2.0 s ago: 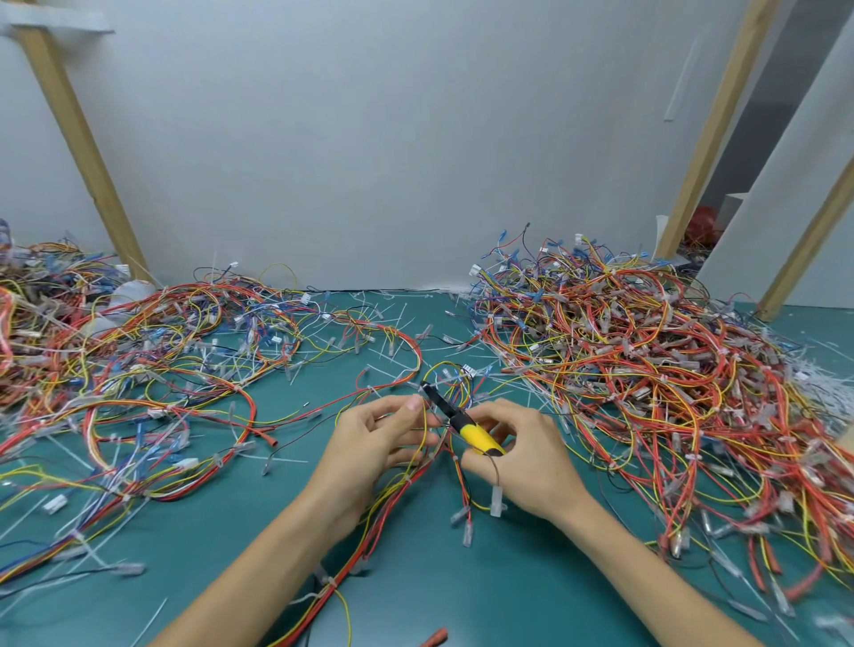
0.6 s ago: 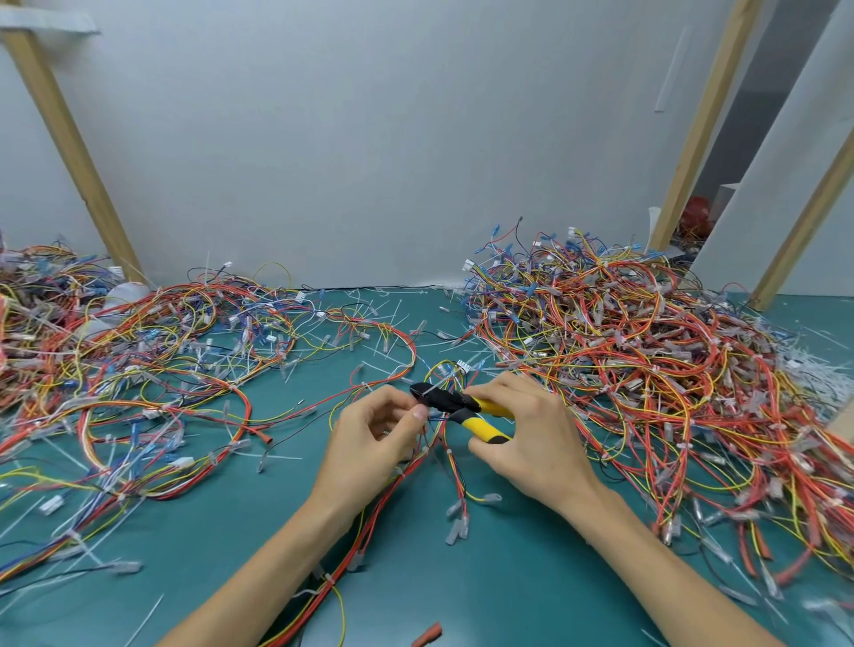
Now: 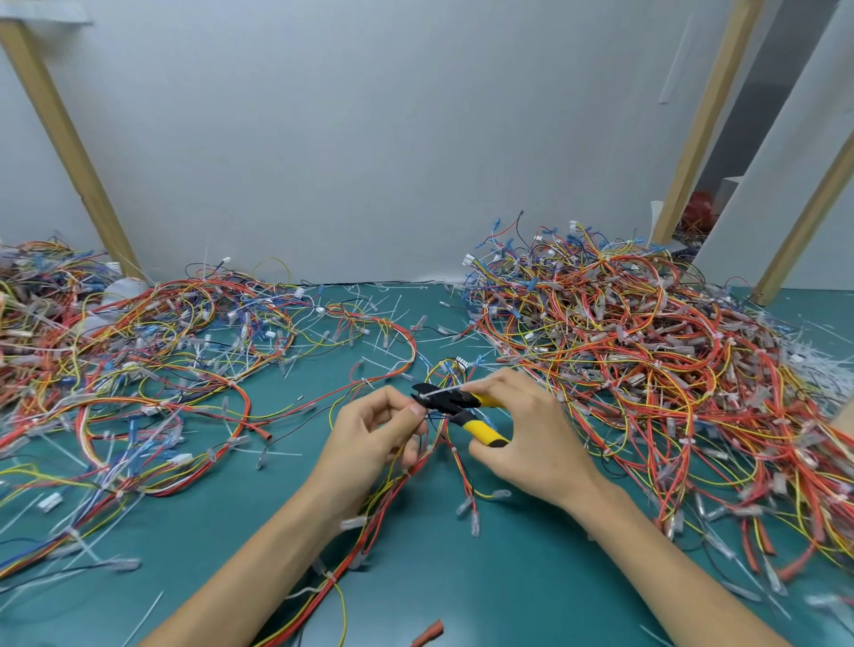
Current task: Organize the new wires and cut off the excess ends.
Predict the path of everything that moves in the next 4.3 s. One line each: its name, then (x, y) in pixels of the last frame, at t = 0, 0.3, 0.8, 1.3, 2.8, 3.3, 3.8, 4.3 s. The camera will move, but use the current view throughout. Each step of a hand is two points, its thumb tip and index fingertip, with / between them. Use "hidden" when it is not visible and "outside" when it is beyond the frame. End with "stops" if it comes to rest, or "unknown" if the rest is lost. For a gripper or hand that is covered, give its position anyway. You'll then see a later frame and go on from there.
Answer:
left hand: (422, 410)/(415, 423) (423, 410)/(416, 427) (424, 410)/(415, 428) (425, 413)/(416, 432) (428, 413)/(419, 433) (422, 411)/(417, 428) (424, 410)/(419, 427) (424, 408)/(436, 414)
right hand: (474, 438)/(457, 392) (466, 442)/(454, 396) (468, 436)/(458, 398) (473, 443)/(461, 405) (471, 444)/(460, 410) (477, 442)/(460, 399) (479, 439)/(467, 405) (482, 433)/(472, 397)

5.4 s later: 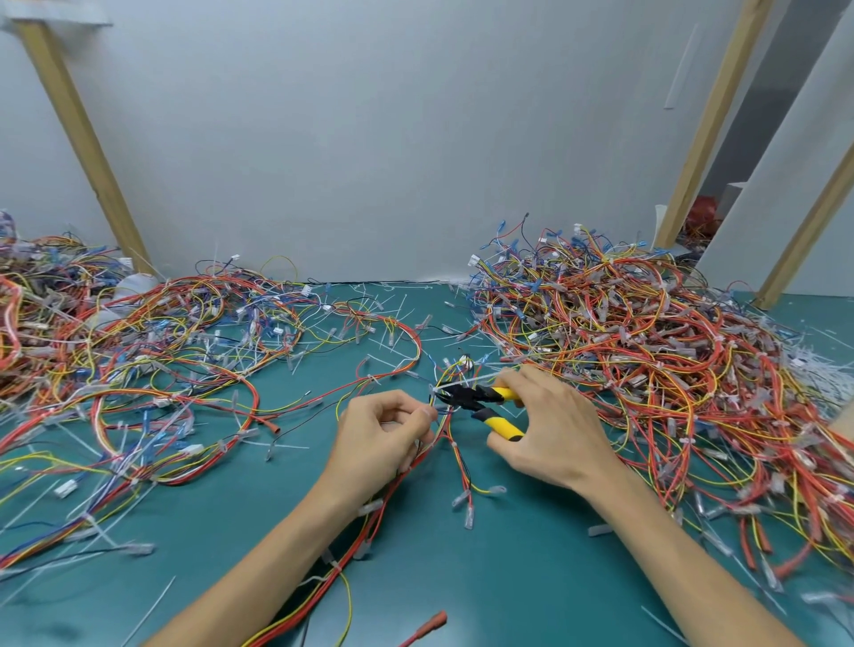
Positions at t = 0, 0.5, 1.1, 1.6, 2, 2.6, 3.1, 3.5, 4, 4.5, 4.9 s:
yellow and black cutting pliers: (491, 408) (488, 406) (493, 403) (491, 404) (488, 407) (491, 403) (497, 408) (498, 425) (493, 426) (493, 425) (529, 395)
left hand: (429, 408)/(430, 428) (428, 414)/(428, 431) (426, 413)/(428, 432) (428, 413)/(428, 433) (427, 417)/(426, 436) (428, 416)/(428, 435) (438, 405)/(440, 423) (440, 397)/(444, 410) (432, 398)/(438, 411) (430, 396)/(436, 410) (398, 381)/(410, 386)
right hand: (490, 435)/(496, 398) (487, 433)/(492, 394) (495, 423)/(501, 399) (494, 424)/(499, 401) (489, 430)/(497, 396) (493, 423)/(498, 396) (498, 428)/(518, 422) (495, 464)/(500, 455) (489, 470)/(494, 457) (487, 467)/(494, 456) (510, 413)/(514, 394)

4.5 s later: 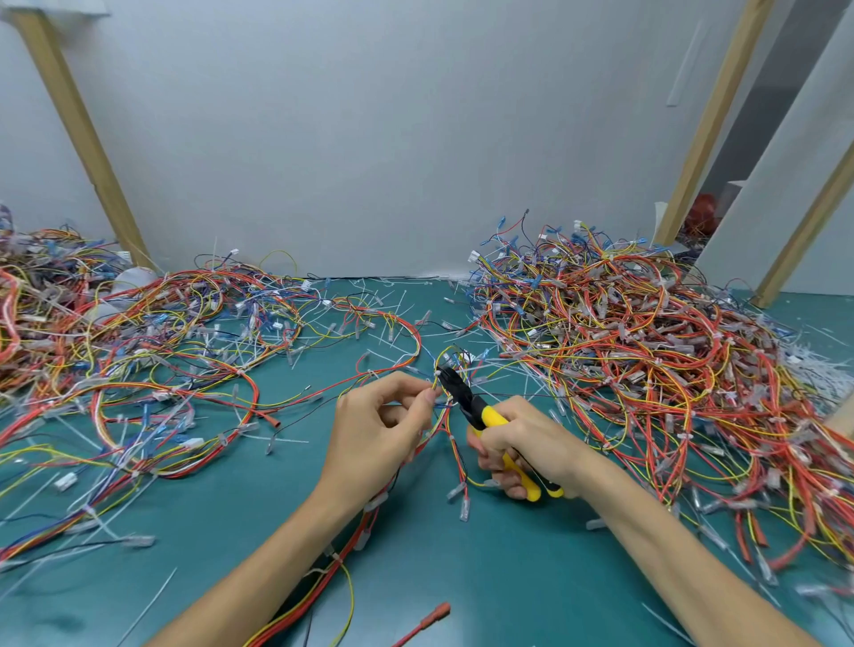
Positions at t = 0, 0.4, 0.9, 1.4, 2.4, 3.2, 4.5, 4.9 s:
yellow and black cutting pliers: (492, 420) (528, 390) (518, 424) (520, 449) stops
red and yellow wire harness: (392, 482) (392, 474) (392, 474) (392, 474) (412, 460) (470, 374) (451, 360) (475, 324)
left hand: (430, 391)/(436, 405) (399, 376)/(410, 381) (383, 368)/(394, 371) (372, 367)/(386, 367) (411, 391)/(420, 394) (452, 423)/(475, 405) (422, 312)/(435, 278) (485, 260)/(475, 234)
right hand: (486, 462)/(494, 451) (510, 409)/(514, 390) (507, 450)/(507, 420) (510, 383)/(511, 394) (438, 399)/(454, 405) (477, 282)/(473, 250) (480, 278)/(460, 234) (487, 223)/(458, 206)

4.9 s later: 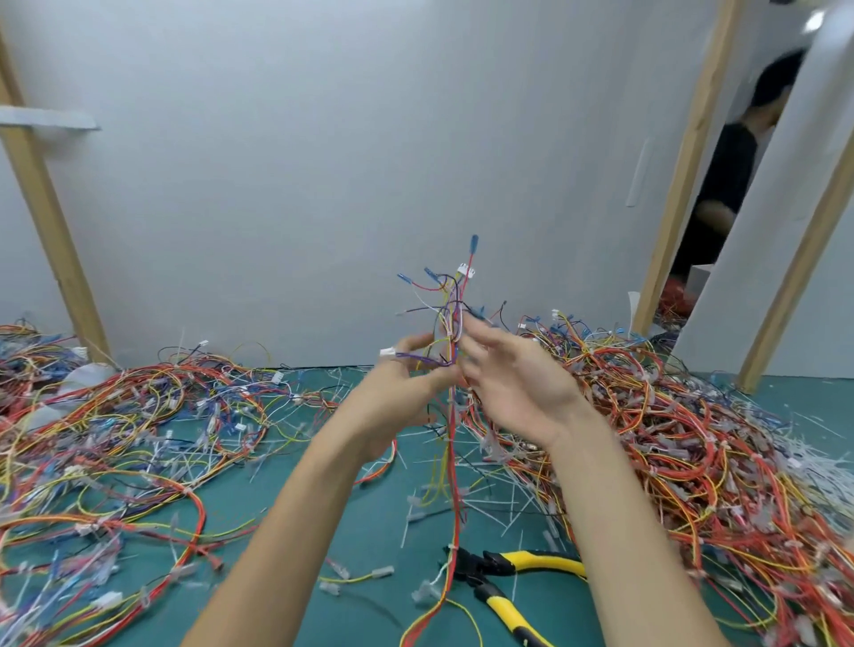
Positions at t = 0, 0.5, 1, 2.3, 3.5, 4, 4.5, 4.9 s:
red and yellow wire harness: (451, 440) (420, 458) (413, 457) (415, 450) (408, 429) (389, 456) (425, 403) (421, 390)
left hand: (460, 370)/(450, 340) (439, 386)/(443, 367) (416, 368)/(399, 313) (394, 348)/(377, 311) (397, 340)/(393, 307) (425, 373)/(435, 335) (419, 458)/(414, 419) (408, 432)/(417, 441)
right hand: (461, 332)/(431, 312) (476, 326)/(436, 329) (452, 380)/(409, 407) (427, 488)/(380, 433) (435, 440)/(416, 420) (418, 382)/(413, 348) (499, 339)/(510, 307) (523, 340)/(536, 312)

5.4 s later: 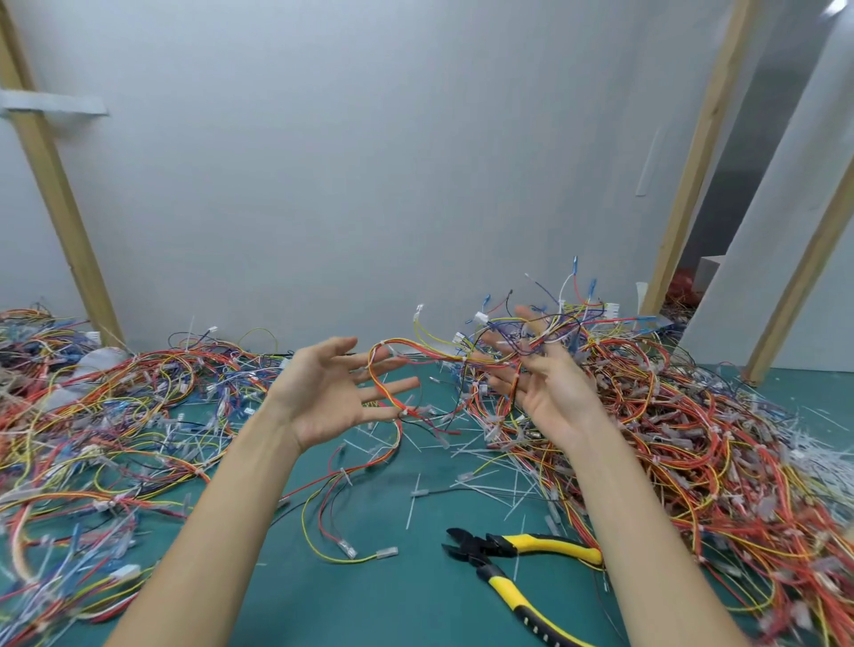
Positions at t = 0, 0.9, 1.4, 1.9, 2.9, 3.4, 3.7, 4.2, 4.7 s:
red and yellow wire harness: (416, 348) (418, 366) (427, 364) (449, 384) (451, 392) (446, 389) (437, 402) (508, 402) (562, 456)
left hand: (368, 347)/(396, 362) (338, 331)/(384, 365) (374, 380)/(395, 373) (390, 390)/(411, 395) (378, 413)/(373, 431) (325, 414)/(314, 434) (296, 434)/(294, 453) (392, 461)/(398, 444) (536, 509)/(551, 490)
right hand: (513, 358)/(510, 310) (502, 363)/(492, 320) (515, 356)/(509, 310) (550, 351)/(550, 305) (580, 358)/(580, 313) (601, 364)/(610, 329) (587, 363)/(591, 324) (595, 271)/(581, 260) (571, 369)/(581, 344)

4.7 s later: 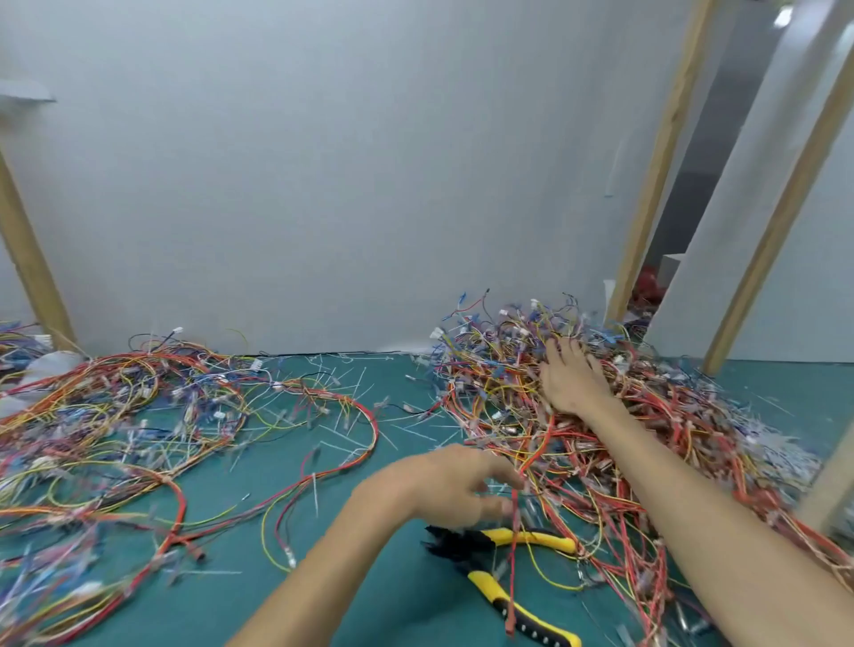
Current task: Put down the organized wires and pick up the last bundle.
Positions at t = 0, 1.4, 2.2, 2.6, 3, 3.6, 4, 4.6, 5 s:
red and yellow wire harness: (375, 427) (353, 455) (418, 362) (489, 292) (522, 277) (444, 439) (405, 479) (399, 493) (400, 488)
left hand: (512, 503)/(526, 484) (292, 469)/(309, 468) (269, 453)/(281, 455) (256, 449)/(266, 432) (249, 432)/(264, 422) (329, 405)/(370, 412) (317, 363)/(360, 368) (344, 343)/(382, 346) (317, 328)/(369, 341)
right hand: (543, 365)/(553, 341) (329, 411)/(335, 399) (432, 306)/(426, 307) (485, 224)/(471, 226) (524, 221)/(517, 217) (441, 387)/(436, 376) (403, 473)/(388, 454) (396, 487)/(381, 469) (396, 490)/(372, 460)

